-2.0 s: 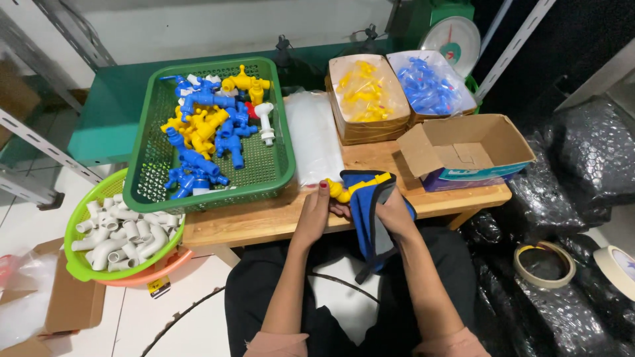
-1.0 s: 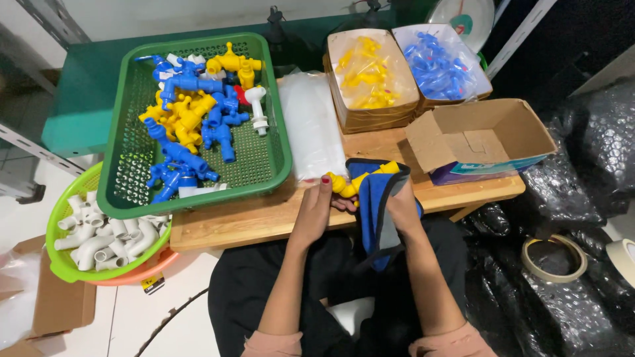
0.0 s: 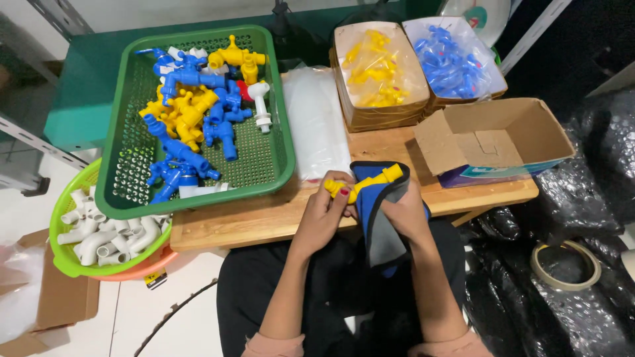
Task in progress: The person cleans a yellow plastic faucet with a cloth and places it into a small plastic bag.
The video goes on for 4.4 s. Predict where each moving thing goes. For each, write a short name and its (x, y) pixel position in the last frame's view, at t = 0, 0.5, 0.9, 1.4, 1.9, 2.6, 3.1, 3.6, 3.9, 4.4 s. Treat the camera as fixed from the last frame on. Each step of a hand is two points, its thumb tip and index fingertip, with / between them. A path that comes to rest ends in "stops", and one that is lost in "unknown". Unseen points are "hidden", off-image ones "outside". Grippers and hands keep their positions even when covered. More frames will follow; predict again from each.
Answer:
yellow plastic faucet: (363, 183) (357, 186) (337, 187) (337, 191) (337, 191) (339, 192) (340, 192) (362, 184) stops
blue and grey cloth: (381, 212) (376, 212) (369, 213) (365, 213) (364, 214) (365, 212) (365, 212) (373, 215) stops
left hand: (347, 187)/(354, 180) (344, 185)/(351, 186) (344, 185)/(350, 184) (350, 198)/(347, 192) (350, 202)/(356, 197) (355, 203)/(352, 194) (357, 203)/(352, 195) (348, 189)/(349, 197) (346, 189)/(348, 199) (353, 197)/(348, 203)
right hand: (365, 194)/(375, 184) (379, 183)/(383, 164) (377, 184)/(386, 161) (371, 185)/(390, 161) (378, 182)/(397, 164) (386, 180)/(388, 163) (381, 182)/(388, 159) (368, 193)/(392, 163) (383, 198)/(385, 162) (375, 205)/(384, 156)

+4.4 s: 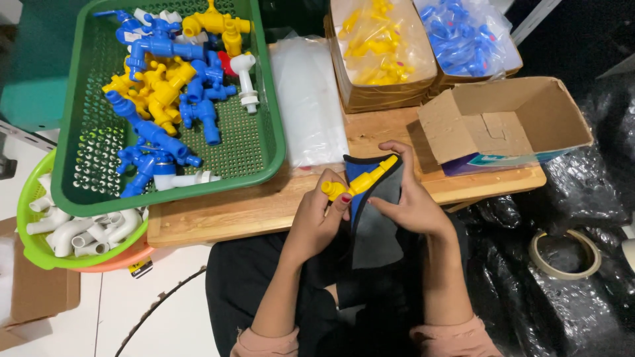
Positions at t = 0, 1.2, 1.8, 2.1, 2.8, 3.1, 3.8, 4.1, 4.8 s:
yellow plastic faucet: (361, 182) (360, 183) (363, 180) (360, 183) (345, 194) (349, 193) (348, 191) (358, 191) (359, 190)
left hand: (350, 193)/(345, 198) (343, 187)/(344, 189) (343, 191)/(342, 187) (337, 183)/(343, 185) (357, 196)/(351, 195) (354, 195)/(348, 194) (352, 193)/(345, 193) (346, 188)/(342, 190) (346, 187)/(342, 191)
right hand: (373, 198)/(384, 145) (373, 201)/(391, 129) (363, 193)/(373, 170) (379, 190)/(382, 176) (379, 187)/(385, 180) (385, 187)/(386, 181) (382, 190)/(379, 185) (377, 199)/(374, 183) (377, 200)/(375, 178)

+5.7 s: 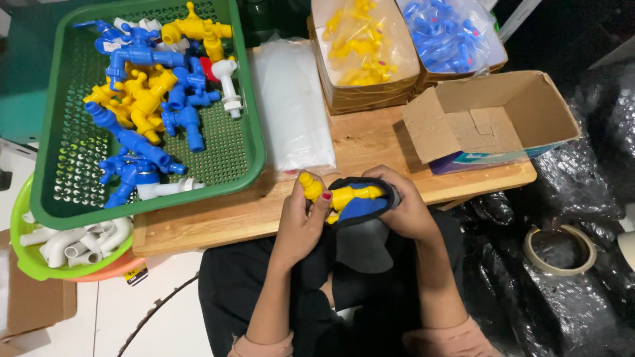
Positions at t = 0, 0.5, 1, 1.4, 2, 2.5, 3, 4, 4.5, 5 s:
yellow plastic faucet: (340, 195) (342, 193) (329, 196) (346, 185) (346, 183) (334, 179) (339, 175) (338, 179) (342, 181) (344, 185)
blue and grey cloth: (363, 218) (366, 218) (367, 214) (365, 211) (388, 199) (387, 199) (376, 206) (366, 209) (365, 212) (370, 210)
left hand: (326, 191)/(324, 195) (327, 190)/(325, 194) (340, 200)/(330, 199) (334, 189)/(327, 187) (339, 193)/(327, 190) (329, 193)/(317, 191) (325, 193)/(324, 159) (331, 185)/(334, 175) (328, 181)/(333, 173) (336, 189)/(339, 180)
right hand: (361, 206)/(362, 183) (361, 202)/(362, 183) (366, 190)/(366, 182) (363, 190)/(375, 164) (371, 194)/(377, 172) (369, 183)/(374, 158) (371, 182)/(373, 155) (358, 190)/(363, 170) (358, 189)/(364, 186) (372, 190)/(372, 173)

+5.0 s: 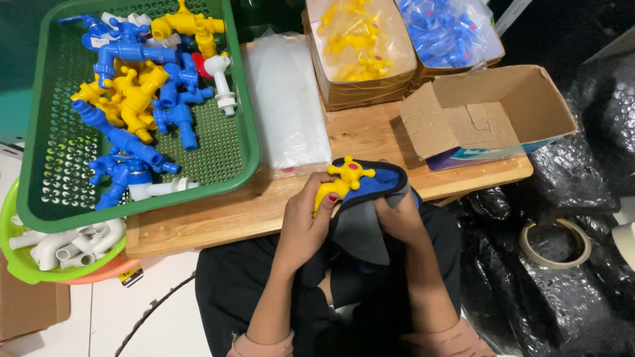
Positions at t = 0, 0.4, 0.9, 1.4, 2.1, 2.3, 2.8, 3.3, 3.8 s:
left hand: (333, 188)/(336, 178) (335, 189)/(336, 179) (329, 189)/(331, 180) (333, 188)/(336, 180) (328, 184)/(331, 176) (330, 186)/(332, 178) (333, 190)/(333, 180) (324, 187)/(329, 178) (318, 189)/(324, 182)
right hand: (370, 188)/(369, 171) (373, 181)/(378, 158) (359, 198)/(358, 172) (355, 185)/(356, 180) (359, 189)/(362, 177) (361, 188)/(367, 183) (362, 185)/(366, 194) (371, 190)/(378, 182) (363, 191)/(374, 166)

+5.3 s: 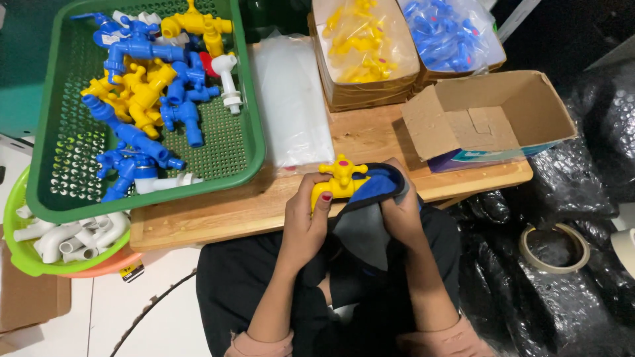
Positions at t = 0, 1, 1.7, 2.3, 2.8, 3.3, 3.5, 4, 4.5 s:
blue and grey cloth: (369, 210) (369, 211) (390, 199) (394, 200) (383, 202) (368, 207) (367, 212) (374, 205) (372, 211)
left hand: (325, 188)/(330, 178) (325, 186)/(331, 176) (324, 187)/(326, 177) (331, 190)/(336, 184) (340, 197)/(341, 192) (339, 195)/(341, 191) (337, 196)/(340, 191) (341, 189)/(340, 181) (346, 191)/(343, 182)
right hand: (380, 181)/(374, 175) (374, 179)/(370, 178) (414, 178)/(403, 168) (408, 179)/(398, 165) (407, 178)/(400, 160) (367, 186)/(362, 176) (371, 189)/(367, 185) (372, 186)/(371, 176) (382, 184)/(373, 179)

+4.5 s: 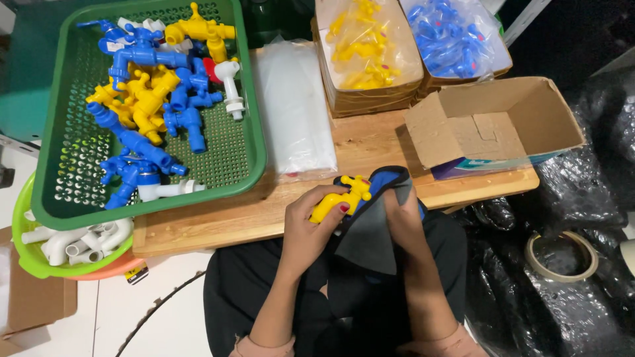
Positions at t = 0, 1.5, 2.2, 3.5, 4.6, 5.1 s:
yellow plastic faucet: (344, 198) (312, 185) (325, 191) (324, 187) (321, 180) (322, 176)
blue and grey cloth: (375, 218) (343, 221) (350, 227) (347, 228) (349, 220) (346, 219)
left hand: (348, 200)/(346, 191) (292, 170)/(296, 148) (310, 181)/(310, 156) (303, 189)/(313, 157) (305, 186)/(306, 156) (307, 185)/(310, 155)
right hand: (385, 191)/(376, 186) (334, 203)/(335, 176) (338, 205)/(340, 197) (339, 201)/(340, 203) (343, 185)/(338, 180) (347, 186)/(341, 186)

